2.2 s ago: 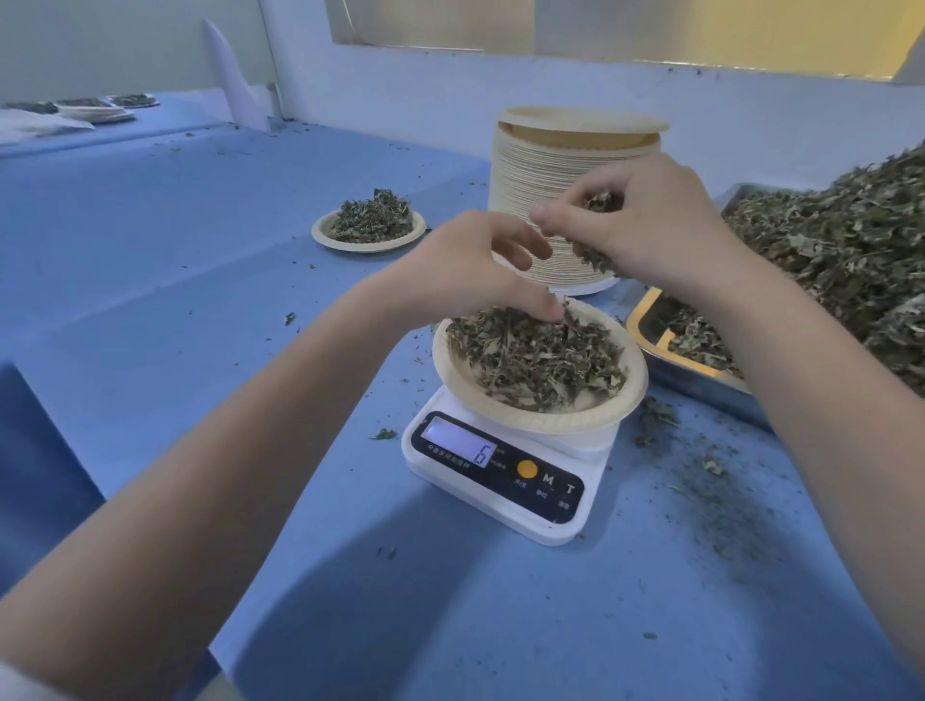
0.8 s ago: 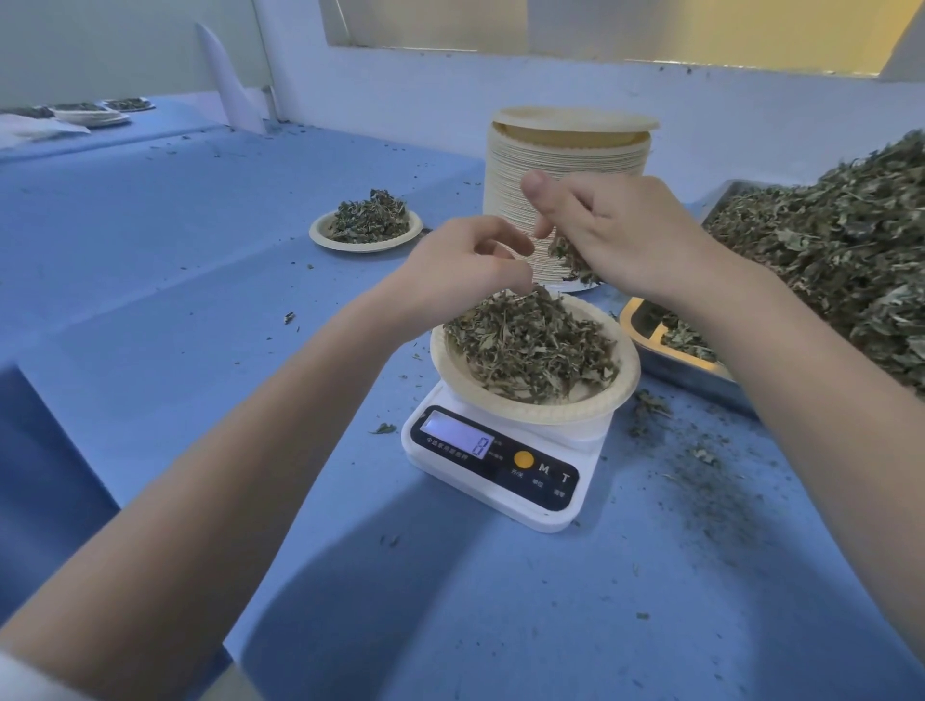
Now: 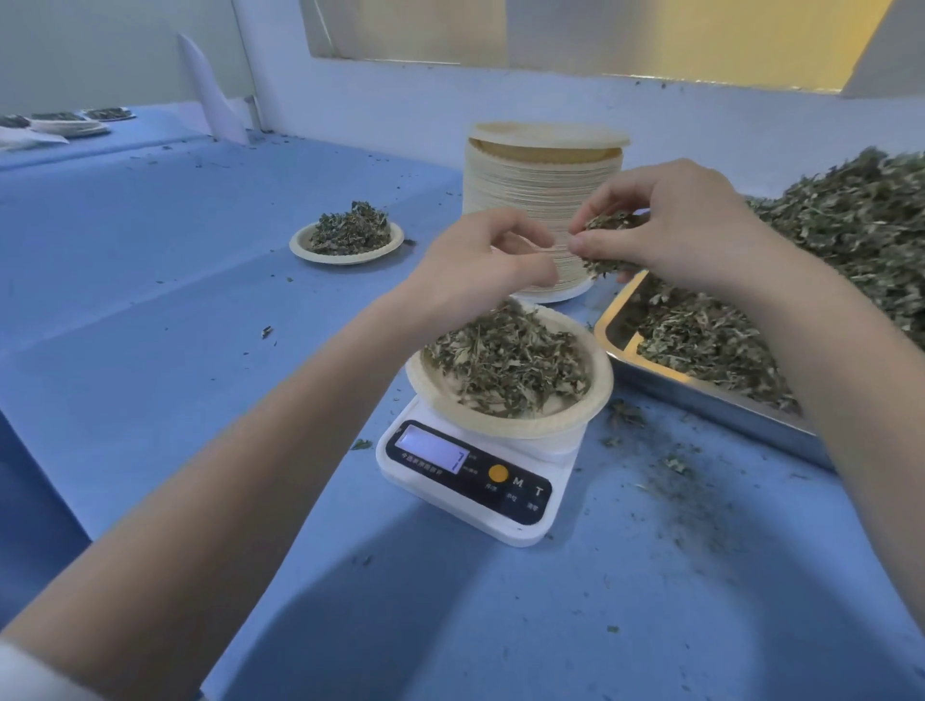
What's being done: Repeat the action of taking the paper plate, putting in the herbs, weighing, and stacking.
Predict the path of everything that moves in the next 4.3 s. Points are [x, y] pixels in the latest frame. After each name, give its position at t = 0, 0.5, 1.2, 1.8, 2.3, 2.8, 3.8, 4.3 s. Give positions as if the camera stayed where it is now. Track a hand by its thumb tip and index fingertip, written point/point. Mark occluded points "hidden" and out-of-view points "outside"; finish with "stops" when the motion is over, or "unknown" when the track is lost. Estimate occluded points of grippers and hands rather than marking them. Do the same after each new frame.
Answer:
paper plate: [510, 370] [510, 370] [503, 366] [354, 233] [344, 220] [350, 233] [337, 225] [337, 225]
paper plate: [549, 136] [549, 136] [549, 136] [549, 136] [549, 136] [549, 136] [539, 156] [548, 124]
left hand: [555, 271]/[559, 244] [665, 302]/[689, 298] [481, 316]/[445, 295] [324, 187]/[295, 178] [314, 207]/[308, 213] [314, 237]/[312, 234] [498, 130]/[472, 111] [475, 107]/[486, 98]
right hand: [563, 239]/[569, 229] [672, 293]/[672, 302] [548, 463]/[523, 285] [362, 286]/[382, 181] [358, 253]/[375, 199] [368, 268]/[373, 231] [574, 109]/[574, 81] [612, 116]/[621, 106]

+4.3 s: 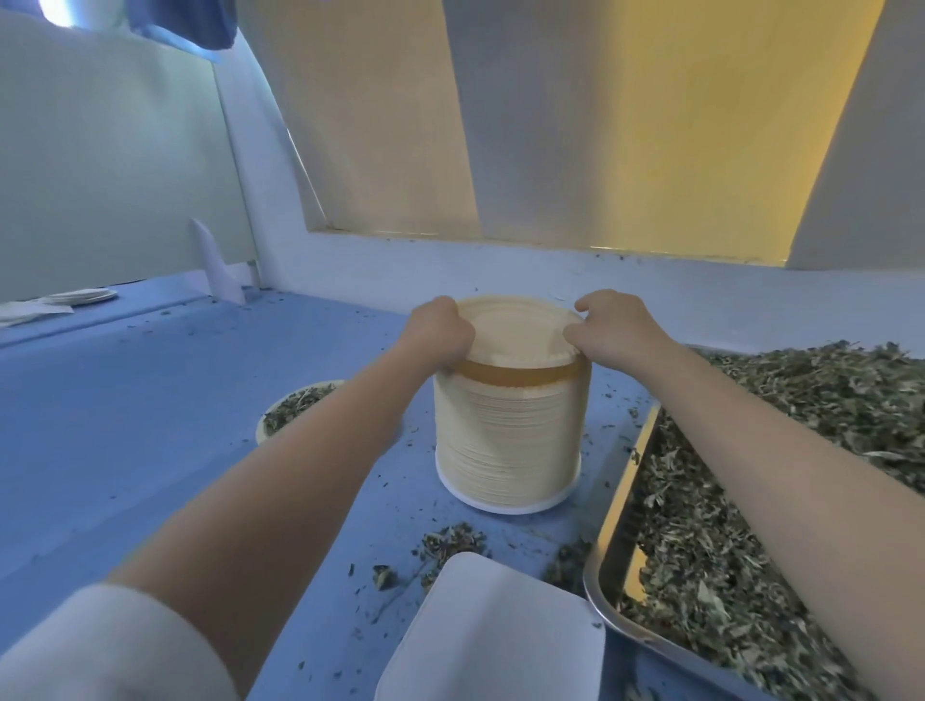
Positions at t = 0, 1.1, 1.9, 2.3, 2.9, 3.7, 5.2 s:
paper plate: [516, 331] [488, 620] [494, 633] [493, 649] stops
left hand: [442, 330]/[451, 328] [385, 621]/[399, 595] [422, 562]/[389, 509] [428, 565]/[395, 511] [433, 560]/[398, 503] [523, 529]/[492, 471] [718, 584]/[710, 511]
right hand: [576, 328]/[585, 312] [561, 622]/[554, 548] [534, 574]/[544, 515] [507, 617]/[525, 529] outside/[488, 595] outside/[509, 530] [713, 598]/[695, 499]

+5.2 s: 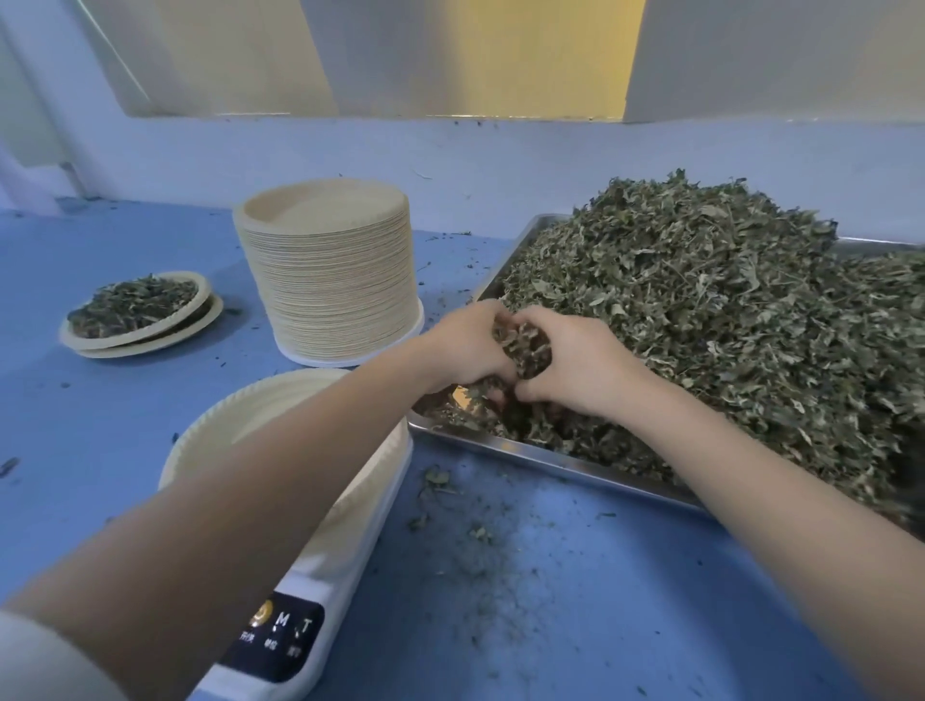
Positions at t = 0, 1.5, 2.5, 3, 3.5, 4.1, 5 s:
handful of dried herbs: [520, 351] [283, 459] stops
left hand: [514, 384]/[517, 330] [199, 349]/[223, 323] [189, 383]/[172, 334] [204, 406]/[212, 353] [206, 404]/[212, 353] [205, 404]/[211, 354] [209, 395]/[207, 357]
right hand: [508, 395]/[501, 319] [252, 353]/[261, 352] [216, 400]/[266, 356] [434, 400]/[462, 341] [446, 416]/[449, 377] [360, 346]/[348, 305] [298, 348]/[309, 326]

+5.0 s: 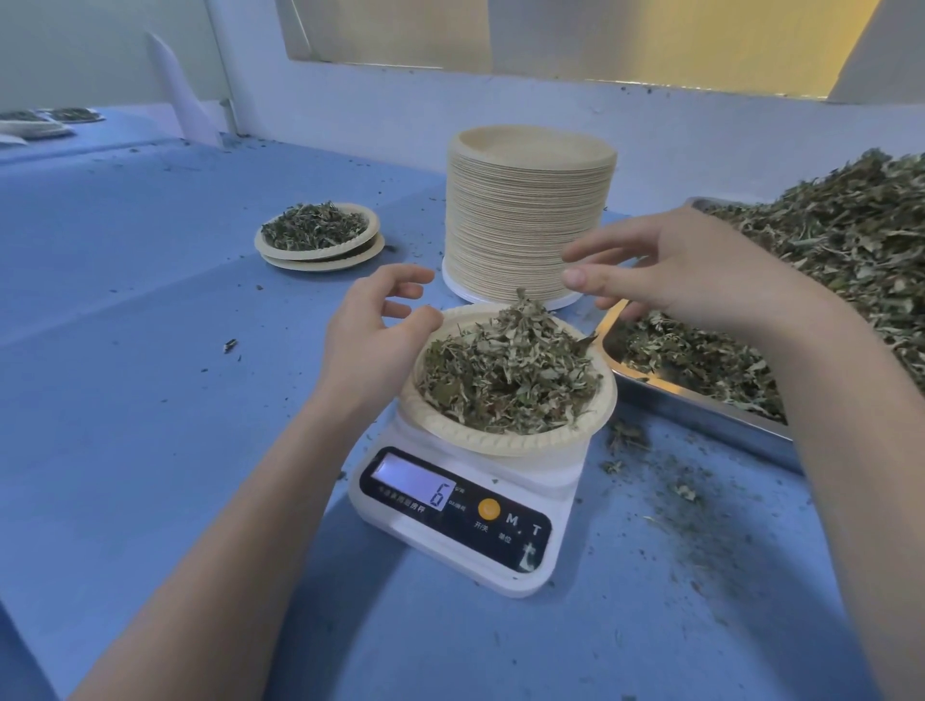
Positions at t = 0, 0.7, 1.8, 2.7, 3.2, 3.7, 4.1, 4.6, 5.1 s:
pinch of dried herbs: hidden hidden hidden hidden [480, 319] [527, 277] [599, 246] hidden hidden
right hand: [561, 268]/[553, 253] [498, 316]/[481, 277] [541, 247]/[528, 225] [477, 321]/[475, 312] [464, 323]/[450, 305] [505, 258]/[498, 230] [579, 247]/[574, 222] [508, 313]/[504, 309] [504, 354]/[484, 343]

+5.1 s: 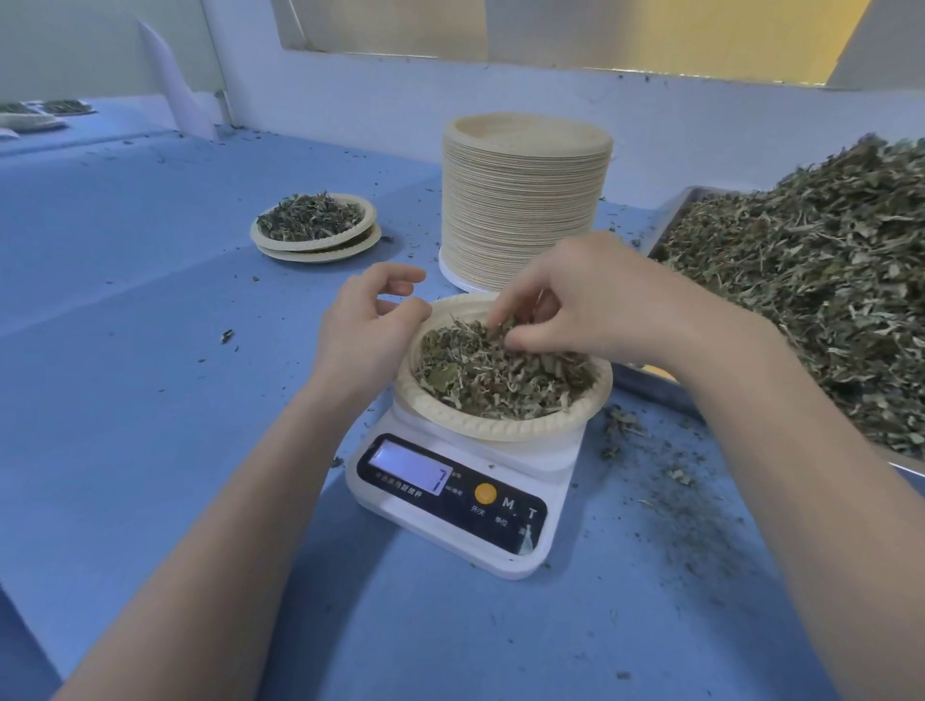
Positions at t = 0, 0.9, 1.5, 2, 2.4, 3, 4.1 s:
paper plate: [503, 367] [504, 361] [298, 203] [317, 212] [321, 220] [310, 208] [310, 208]
paper plate: [528, 134] [528, 134] [528, 134] [528, 134] [528, 134] [528, 134] [563, 63]
handful of dried herbs: [503, 370] [507, 360] [298, 201] [321, 210] [322, 218] [311, 204] [311, 204]
left hand: [427, 302]/[433, 271] [445, 306]/[455, 287] [227, 167]/[246, 152] [265, 201]/[279, 182] [267, 214]/[278, 196] [329, 102]/[353, 65] [464, 74]/[481, 50]
right hand: [501, 340]/[480, 330] [570, 462]/[512, 274] [344, 255]/[327, 139] [353, 247]/[353, 175] [353, 247]/[358, 191] [347, 118]/[347, 102] [642, 82]/[652, 55]

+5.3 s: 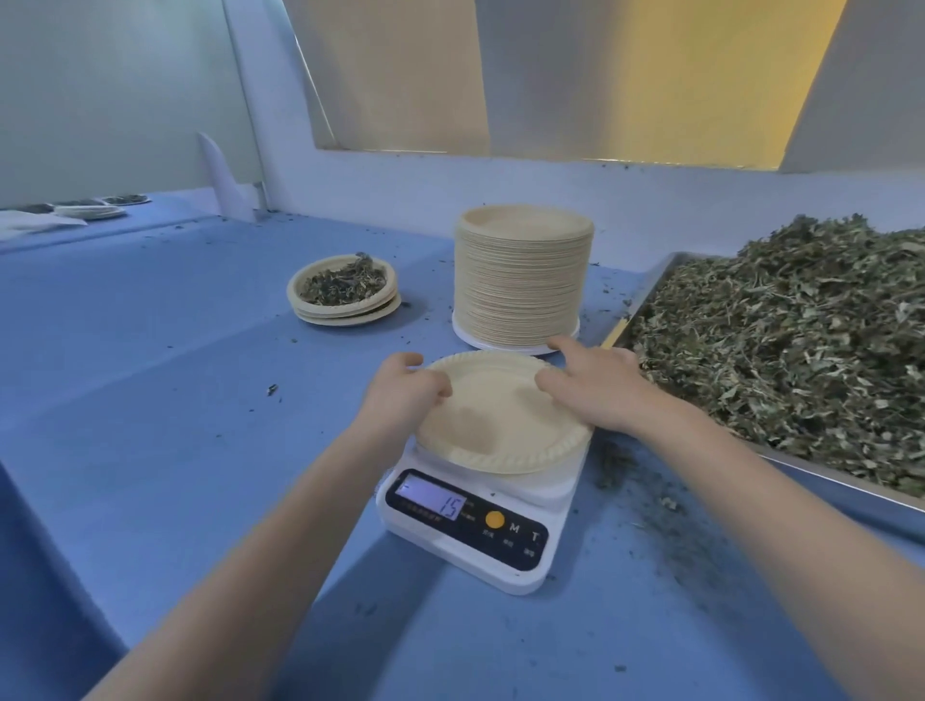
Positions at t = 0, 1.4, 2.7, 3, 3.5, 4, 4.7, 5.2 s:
handful of dried herbs: hidden hidden hidden hidden hidden [724, 404] [711, 319] [547, 301]
left hand: [444, 387]/[425, 356] [437, 357]/[421, 330] [435, 357]/[414, 327] [436, 345]/[416, 312] [668, 352]/[681, 314] [713, 449]/[723, 348] [692, 337]/[711, 289] [527, 316]/[549, 282]
right hand: [540, 365]/[541, 333] [491, 352]/[501, 338] [511, 562]/[451, 382] [499, 535]/[452, 361] [655, 392]/[645, 326] [737, 460]/[724, 362] [712, 332]/[693, 279] [551, 310]/[532, 270]

